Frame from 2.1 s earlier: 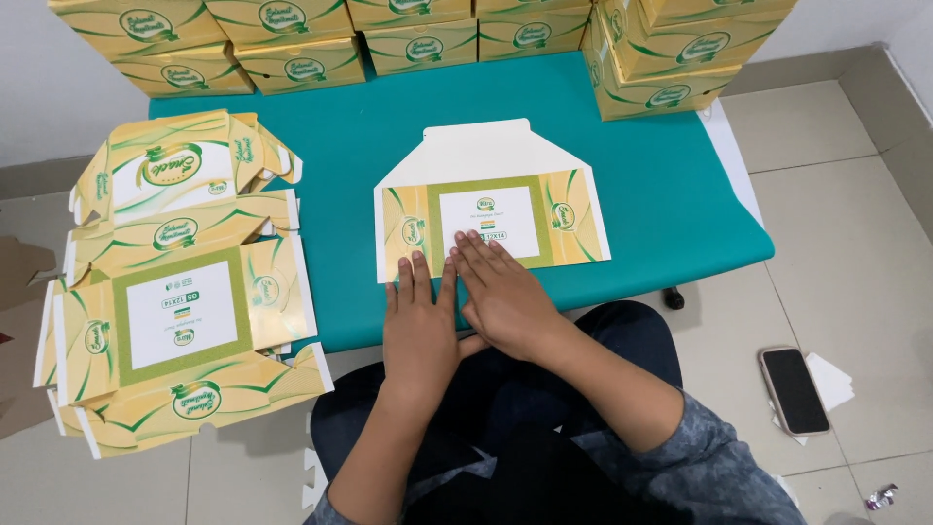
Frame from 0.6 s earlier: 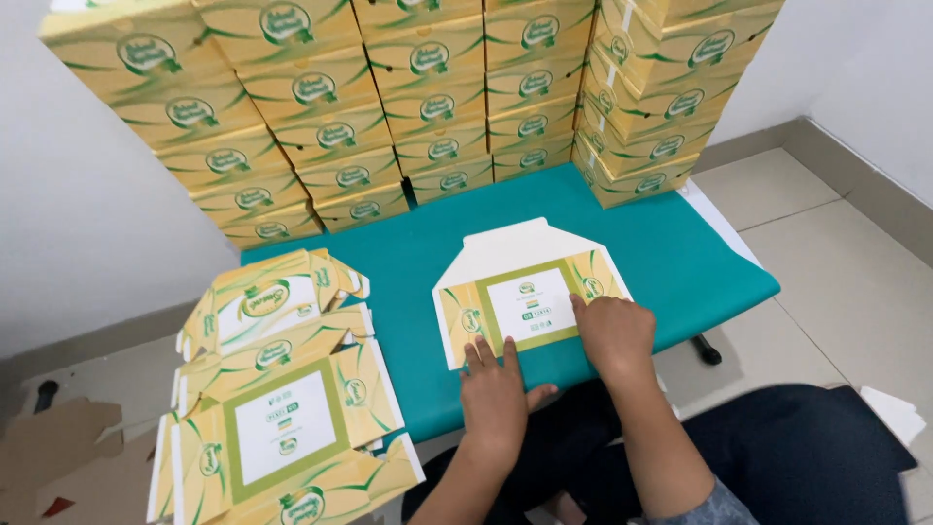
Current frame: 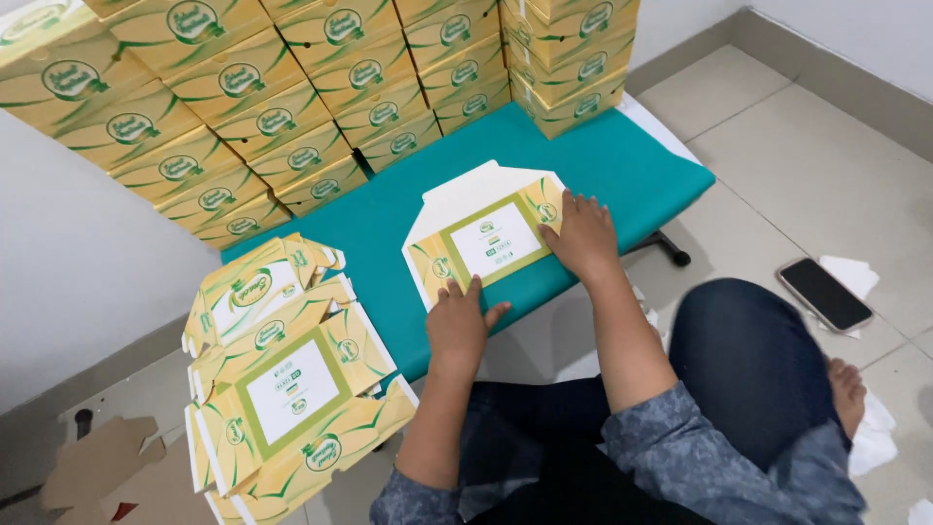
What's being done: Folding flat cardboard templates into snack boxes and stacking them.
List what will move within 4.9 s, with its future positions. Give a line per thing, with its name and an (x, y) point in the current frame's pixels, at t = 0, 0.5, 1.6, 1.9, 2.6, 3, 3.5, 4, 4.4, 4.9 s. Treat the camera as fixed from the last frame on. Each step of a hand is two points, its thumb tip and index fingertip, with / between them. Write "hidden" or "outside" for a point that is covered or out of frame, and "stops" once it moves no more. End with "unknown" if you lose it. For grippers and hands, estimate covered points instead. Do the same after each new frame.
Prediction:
yellow cardboard snack box template: (490, 233) (491, 235) (477, 210) (476, 214) (473, 217) (473, 217) (471, 213) (476, 211) (509, 143) (519, 227)
left hand: (514, 303)/(468, 272) (449, 286)/(399, 271) (427, 248)/(365, 239) (535, 295)/(489, 259) (541, 326)/(492, 261) (532, 332)/(487, 263) (500, 335)/(451, 291) (504, 336)/(456, 288) (504, 335)/(449, 291) (459, 338)/(408, 292)
right hand: (560, 272)/(576, 264) (580, 227)/(577, 213) (540, 242)/(554, 209) (537, 241)/(545, 205) (560, 249)/(561, 235) (491, 292)/(490, 270) (557, 253)/(552, 244) (543, 172)/(552, 172) (601, 148)/(596, 158) (536, 301)/(501, 288)

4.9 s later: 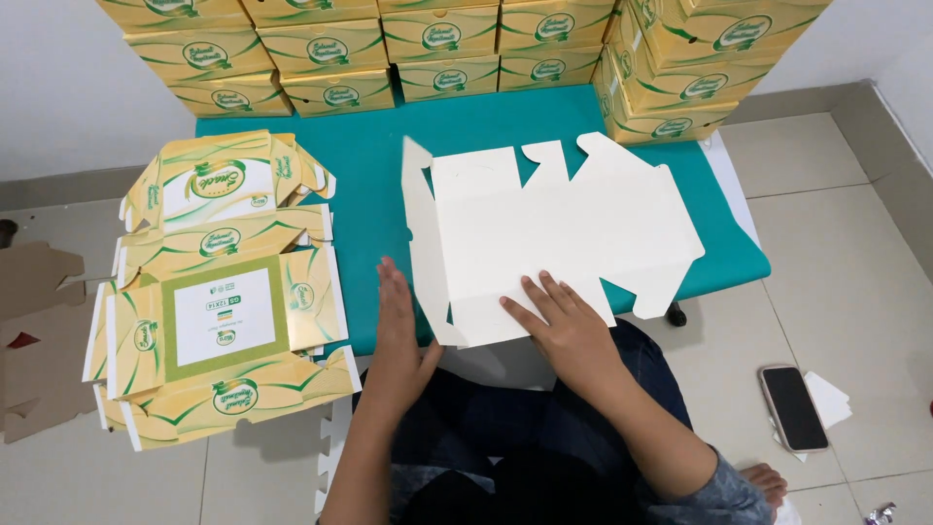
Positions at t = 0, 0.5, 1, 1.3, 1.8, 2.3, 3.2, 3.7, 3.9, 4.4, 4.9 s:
yellow cardboard snack box template: (547, 236) (530, 234) (528, 231) (528, 230) stops
left hand: (434, 333)/(394, 268) (401, 315)/(406, 306) (413, 303)/(410, 286) (423, 344)/(411, 302) (425, 346)/(414, 301) (442, 348)/(414, 301) (459, 336)/(431, 297) (469, 330)/(436, 294) (469, 333)/(435, 296) (461, 334)/(435, 295) (479, 357)/(436, 308)
right hand: (533, 324)/(500, 297) (521, 329)/(493, 299) (469, 321)/(472, 276) (422, 338)/(418, 293) (428, 347)/(420, 298) (435, 341)/(430, 289) (454, 326)/(444, 284) (542, 297)/(540, 264) (493, 314)/(497, 265) (534, 293)/(530, 254) (527, 346)/(525, 276)

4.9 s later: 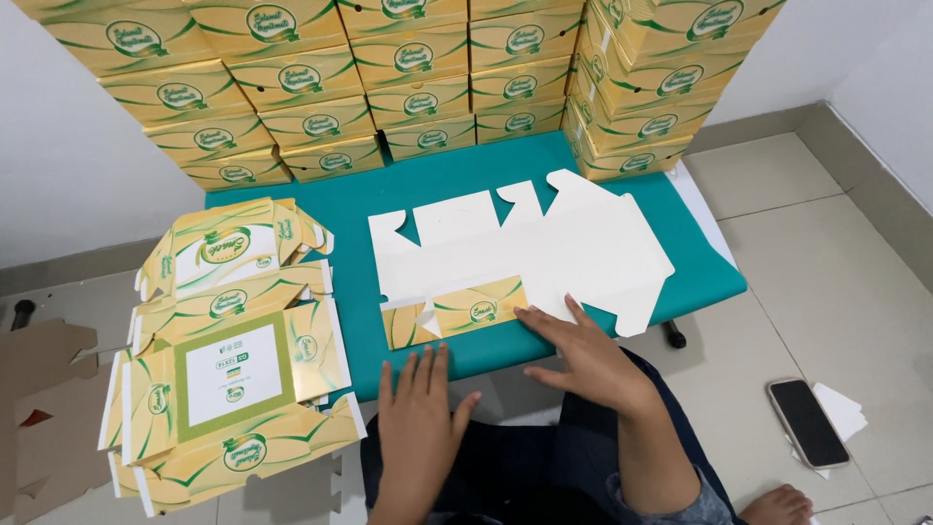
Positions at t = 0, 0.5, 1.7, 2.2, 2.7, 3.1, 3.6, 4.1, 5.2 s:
yellow cardboard snack box template: (518, 262) (514, 267) (513, 269) (509, 267) (510, 267) (513, 267) (509, 262) (493, 265) (489, 265)
left hand: (481, 393)/(437, 349) (547, 373)/(516, 316) (545, 362)/(529, 313) (552, 367)/(526, 317) (602, 366)/(576, 310) (596, 366)/(575, 308) (590, 383)/(564, 318) (502, 390)/(503, 347) (452, 395)/(444, 400)
right hand: (526, 378)/(518, 312) (568, 325)/(569, 289) (543, 353)/(533, 306) (621, 355)/(615, 295) (600, 295)/(614, 251) (655, 309)/(658, 280) (658, 308)/(648, 289) (520, 409)/(519, 403) (503, 382)/(490, 354)

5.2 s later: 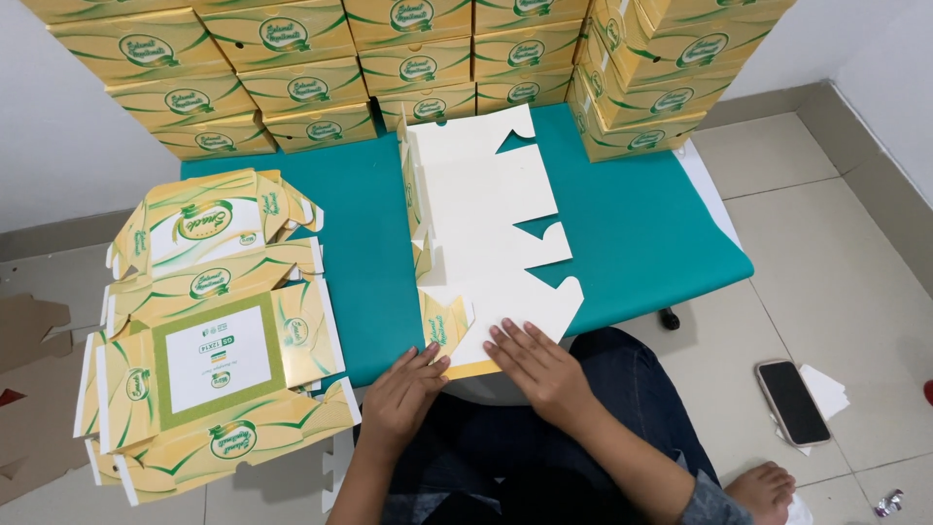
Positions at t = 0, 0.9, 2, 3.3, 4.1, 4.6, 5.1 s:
yellow cardboard snack box template: (488, 245) (481, 253) (548, 258) (546, 262) (533, 257) (526, 258) (525, 259)
left hand: (448, 382)/(440, 387) (444, 390)/(438, 394) (403, 338)/(394, 318) (429, 357)/(410, 333) (509, 366)/(472, 316) (510, 364)/(475, 309) (503, 366)/(477, 307)
right hand: (502, 368)/(489, 339) (559, 348)/(541, 321) (434, 306)/(428, 271) (478, 348)/(476, 315) (520, 303)/(541, 266) (506, 313)/(518, 264) (537, 310)/(545, 271)

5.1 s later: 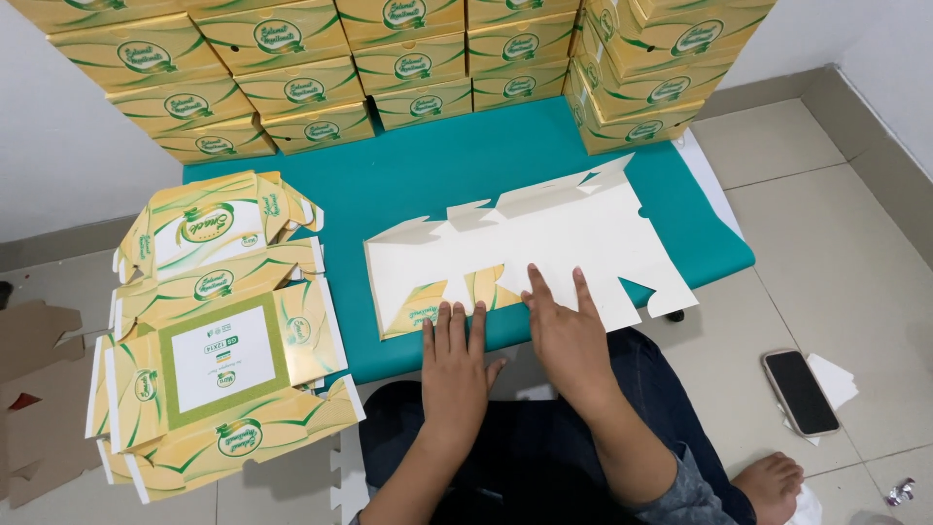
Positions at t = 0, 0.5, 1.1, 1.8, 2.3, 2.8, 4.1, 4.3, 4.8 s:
yellow cardboard snack box template: (522, 254) (519, 253) (514, 256) (492, 253) stops
left hand: (503, 361)/(475, 303) (490, 363)/(470, 308) (530, 356)/(506, 296) (519, 352)/(505, 293) (522, 346)/(504, 294) (521, 347)/(504, 293) (610, 342)/(589, 274) (569, 270)/(556, 216) (563, 267)/(559, 232)
right hand: (534, 304)/(541, 265) (479, 339)/(477, 291) (550, 364)/(533, 303) (527, 290)/(523, 262) (593, 297)/(587, 271) (535, 313)/(513, 276) (602, 262)/(648, 221) (605, 266)/(642, 231) (632, 262)/(633, 248)

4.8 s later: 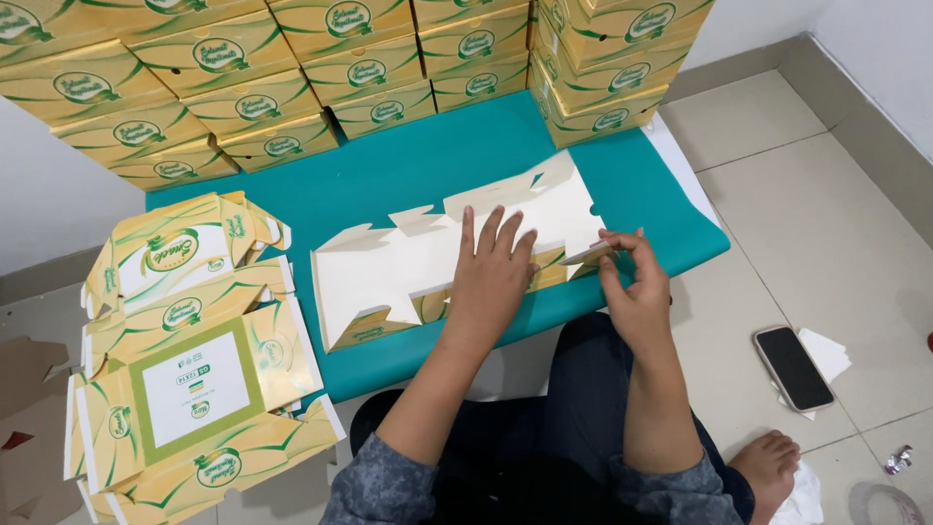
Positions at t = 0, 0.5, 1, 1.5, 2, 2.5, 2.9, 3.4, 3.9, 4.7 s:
yellow cardboard snack box template: (459, 260) (449, 254) (444, 256) (435, 259) (435, 254) (450, 231) (461, 226) (453, 209) (429, 207) (464, 181)
left hand: (535, 268)/(529, 233) (512, 279)/(521, 254) (494, 289)/(505, 276) (423, 323)/(405, 294) (444, 308)/(443, 300) (482, 288)/(485, 278) (498, 287)/(501, 280) (435, 284)/(420, 257) (515, 292)/(465, 241) (446, 267)/(446, 260)
right hand: (603, 258)/(602, 245) (552, 269)/(545, 254) (535, 276)/(516, 266) (520, 286)/(508, 264) (522, 282)/(508, 260) (525, 281)/(508, 262) (528, 281)/(511, 262) (526, 279)/(508, 261) (506, 242)/(478, 214) (488, 238)/(486, 232)

